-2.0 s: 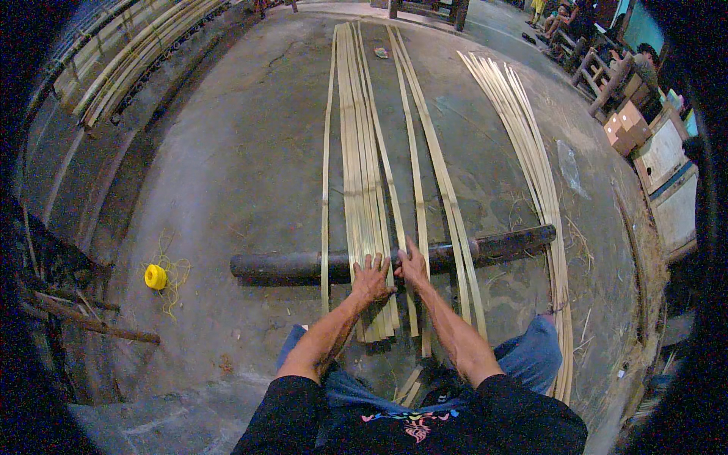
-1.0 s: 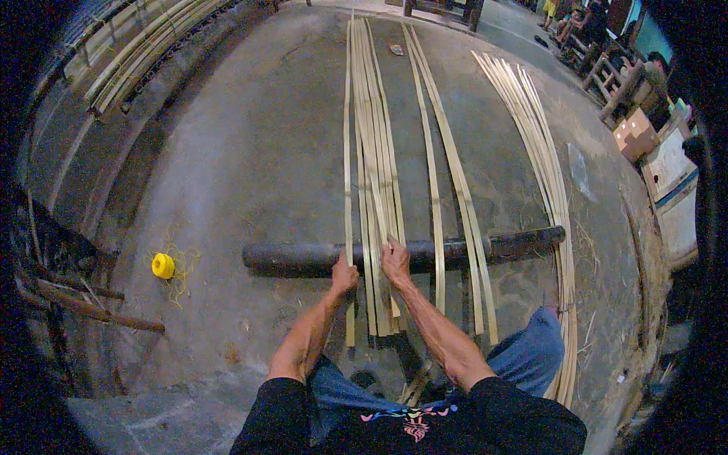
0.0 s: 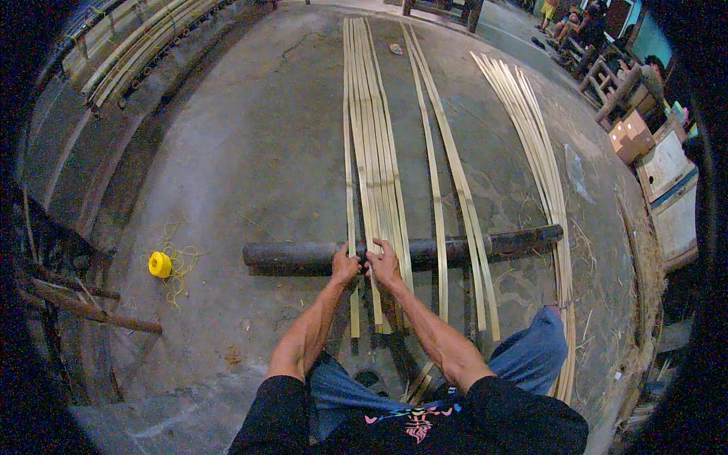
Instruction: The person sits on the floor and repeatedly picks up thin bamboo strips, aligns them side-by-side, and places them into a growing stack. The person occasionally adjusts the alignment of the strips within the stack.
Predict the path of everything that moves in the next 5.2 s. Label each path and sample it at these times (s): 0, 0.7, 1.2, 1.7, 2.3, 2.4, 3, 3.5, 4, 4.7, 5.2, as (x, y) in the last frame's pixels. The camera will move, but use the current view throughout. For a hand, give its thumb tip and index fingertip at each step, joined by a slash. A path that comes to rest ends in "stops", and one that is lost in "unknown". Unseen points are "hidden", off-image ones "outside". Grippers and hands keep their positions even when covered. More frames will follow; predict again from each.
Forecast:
thin bamboo strip: (433, 166) (433, 166) (433, 166) (440, 179) (404, 176) (404, 177) (405, 177) (405, 177) (405, 178) (405, 178) hidden
thin bamboo strip: (455, 168) (455, 168) (455, 168) (455, 168) (455, 168) (455, 168) (455, 168) (455, 168) (455, 168) (429, 174) (410, 171)
left hand: (355, 259)/(354, 243) (366, 263)/(359, 246) (355, 251)/(349, 241) (365, 262)/(356, 240) (408, 302)/(403, 266) (410, 300)/(402, 265) (409, 304)/(404, 264) (411, 304)/(403, 263) (413, 298)/(407, 264) unknown
right hand: (369, 254)/(376, 240) (362, 255)/(367, 243) (358, 271)/(363, 258) (433, 270)/(443, 261) (411, 252)/(413, 252) (408, 252)/(412, 252) (413, 266)/(424, 253) (411, 274)/(411, 260) (446, 261)/(454, 252) (436, 249)/(436, 250) (416, 234)/(413, 238)

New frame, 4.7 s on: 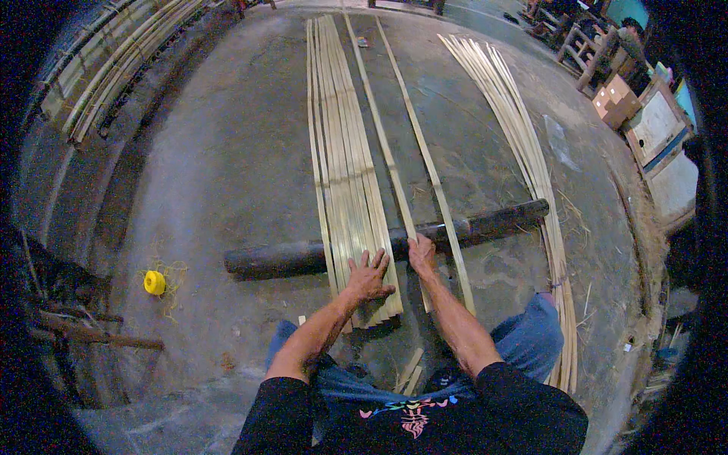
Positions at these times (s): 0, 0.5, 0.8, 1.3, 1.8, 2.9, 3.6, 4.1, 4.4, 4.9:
thin bamboo strip: (390, 163) (376, 162) (379, 168) (383, 176) (382, 177) (381, 170) (375, 165) (375, 165) hidden hidden
thin bamboo strip: (432, 169) (432, 169) (432, 169) (432, 169) (432, 169) (432, 169) (430, 165) (395, 150) (375, 160) (368, 167)
right hand: (411, 237)/(413, 238) (393, 224)/(390, 228) (394, 241)/(398, 240) (398, 262)/(400, 254) (393, 259)/(400, 251) (400, 260)/(404, 246) (438, 245)/(449, 237) (416, 240)/(421, 234) (398, 239)/(406, 229) (381, 245)/(395, 227)

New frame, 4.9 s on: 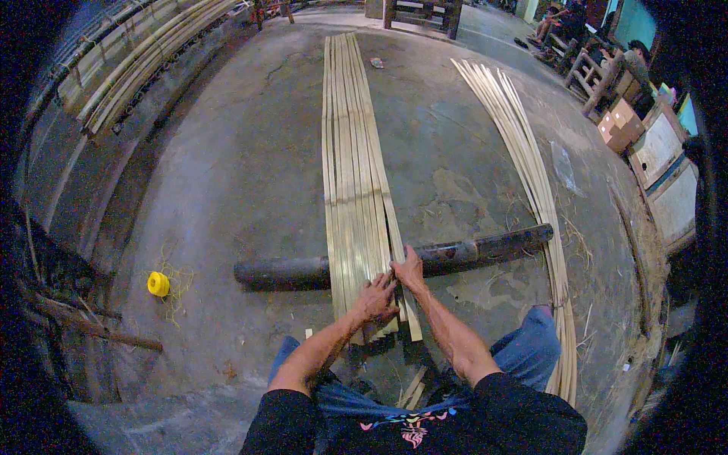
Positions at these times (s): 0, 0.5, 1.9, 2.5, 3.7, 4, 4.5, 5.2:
thin bamboo strip: (386, 187) (397, 187) (395, 184) (370, 187) (338, 185) (333, 190) stops
left hand: (398, 309)/(397, 279) (396, 309)/(396, 281) (396, 311)/(396, 282) (381, 296)/(376, 271) (340, 279)/(324, 264) (342, 285)/(332, 285) (324, 270)/(323, 275) (324, 262)/(323, 267)
right hand: (391, 264)/(405, 247) (408, 256)/(407, 251) (413, 268)/(410, 259) (381, 263)/(387, 248) (349, 255)/(356, 242) (343, 265)/(349, 252) stops

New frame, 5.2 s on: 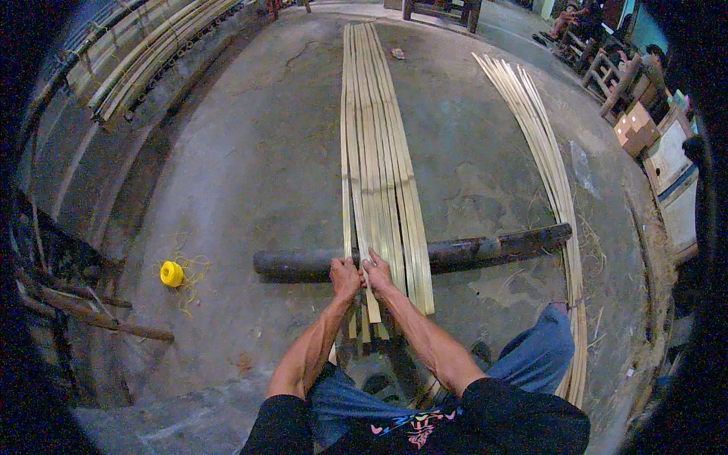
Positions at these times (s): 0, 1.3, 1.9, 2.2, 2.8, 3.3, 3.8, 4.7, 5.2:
thin bamboo strip: (357, 184) (356, 185) (368, 184) (373, 183) (363, 183) (369, 184) (365, 185) hidden hidden
left hand: (348, 254)/(346, 259) (353, 275)/(346, 266) (374, 281)/(365, 284) (378, 284)/(367, 282) (364, 286)/(357, 284) (367, 284)/(362, 282) (368, 284)/(364, 281) (365, 283)/(358, 283) (358, 280)/(354, 279)
right hand: (363, 261)/(368, 246) (360, 278)/(367, 262) (375, 269)/(383, 254) (383, 271)/(389, 255) (372, 265)/(379, 250) (375, 272)/(383, 258) (373, 274)/(381, 259) (418, 253)/(426, 237) (437, 269)/(444, 253)

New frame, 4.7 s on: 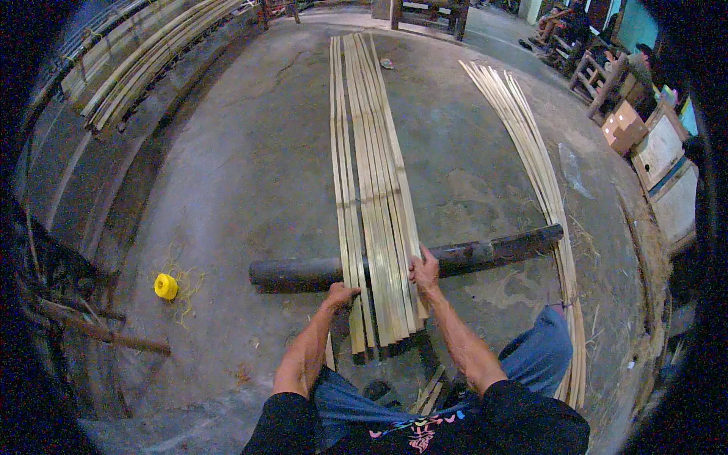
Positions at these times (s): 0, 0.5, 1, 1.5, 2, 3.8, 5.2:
thin bamboo strip: (402, 174) (416, 182) (416, 184) (417, 184) (416, 175) (364, 198) (368, 190)
left hand: (360, 292)/(353, 291) (353, 289)/(349, 288) (351, 289)/(347, 288) (352, 288)/(347, 289) (354, 286)/(337, 281) (359, 291)/(353, 289) (354, 288)/(342, 273)
right hand: (412, 260)/(419, 243) (431, 275)/(438, 258) (432, 276)/(443, 263) (432, 277)/(443, 264) (428, 268)/(434, 256) (370, 294)/(381, 278) (379, 281)/(388, 263)

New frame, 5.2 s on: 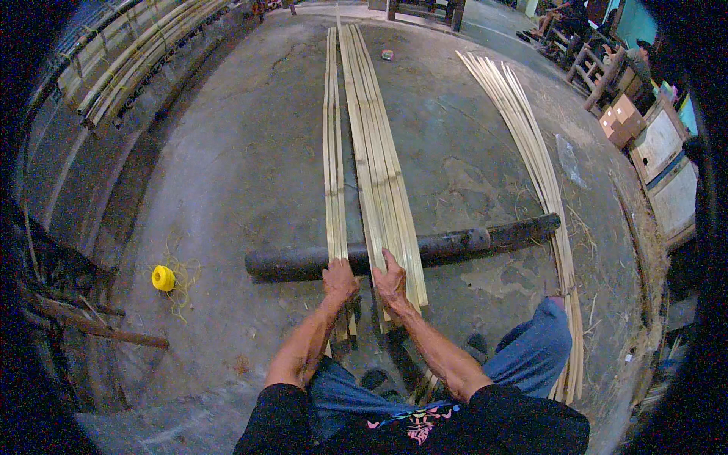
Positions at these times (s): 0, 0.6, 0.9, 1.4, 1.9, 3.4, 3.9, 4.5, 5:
thin bamboo strip: (364, 177) (360, 184) (356, 188) (354, 188) (350, 186) hidden hidden hidden hidden
left hand: (351, 276)/(339, 262) (370, 284)/(359, 260) (368, 282)/(364, 265) (362, 266)/(358, 257) (357, 272)/(352, 260) (350, 274)/(347, 253) (345, 277)/(339, 251) (349, 277)/(344, 254) (352, 280)/(341, 257)
right hand: (376, 269)/(385, 250) (373, 272)/(381, 253) (364, 279)/(373, 263) (361, 289)/(370, 272) (359, 301)/(360, 287) (420, 261)/(427, 247) (429, 278)/(434, 264) (424, 254)/(429, 239) (405, 258)/(412, 241)

